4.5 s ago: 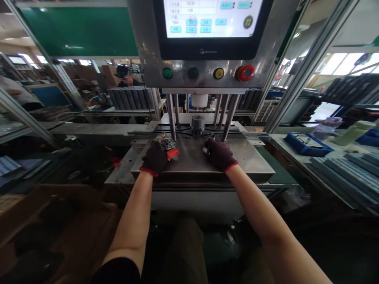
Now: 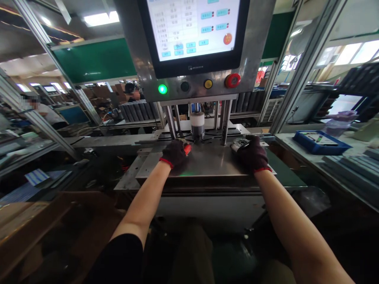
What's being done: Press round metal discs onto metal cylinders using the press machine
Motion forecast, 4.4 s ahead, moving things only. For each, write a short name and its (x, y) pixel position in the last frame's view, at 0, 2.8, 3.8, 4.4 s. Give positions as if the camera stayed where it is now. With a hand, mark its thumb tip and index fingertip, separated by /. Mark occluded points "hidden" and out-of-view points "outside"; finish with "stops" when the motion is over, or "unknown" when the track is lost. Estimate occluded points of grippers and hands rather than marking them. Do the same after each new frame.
metal rotor cylinder: hidden (169, 155) (186, 149) (186, 150)
black marker pen: hidden (209, 149) (204, 156) (205, 155)
left hand: (188, 146)/(188, 146) (173, 163)/(166, 145) (189, 158)/(185, 141) (191, 159)/(185, 141)
right hand: (231, 147)/(245, 139) (198, 144)/(197, 141) (192, 154)/(192, 151) (190, 153)/(190, 152)

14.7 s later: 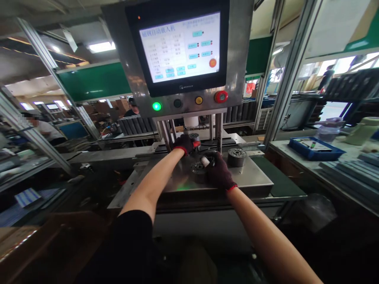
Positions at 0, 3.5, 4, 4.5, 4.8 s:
black marker pen: (212, 161) hidden hidden outside (337, 210)

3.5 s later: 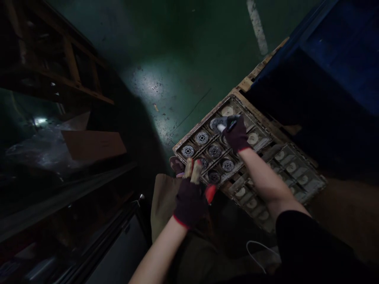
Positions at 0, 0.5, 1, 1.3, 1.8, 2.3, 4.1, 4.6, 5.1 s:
black marker pen: (232, 124) (243, 111) (175, 200) hidden hidden hidden hidden hidden hidden
left hand: (210, 183)/(200, 160) (198, 192)/(190, 174) outside unknown
right hand: (220, 127)/(230, 119) (236, 116)/(240, 113) (162, 204)/(166, 191) unknown

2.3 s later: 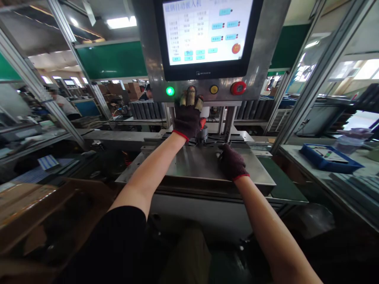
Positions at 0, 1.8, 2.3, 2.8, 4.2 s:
metal rotor cylinder: hidden hidden (114, 190) (195, 151) (196, 151)
black marker pen: hidden hidden hidden (228, 156) (215, 160)

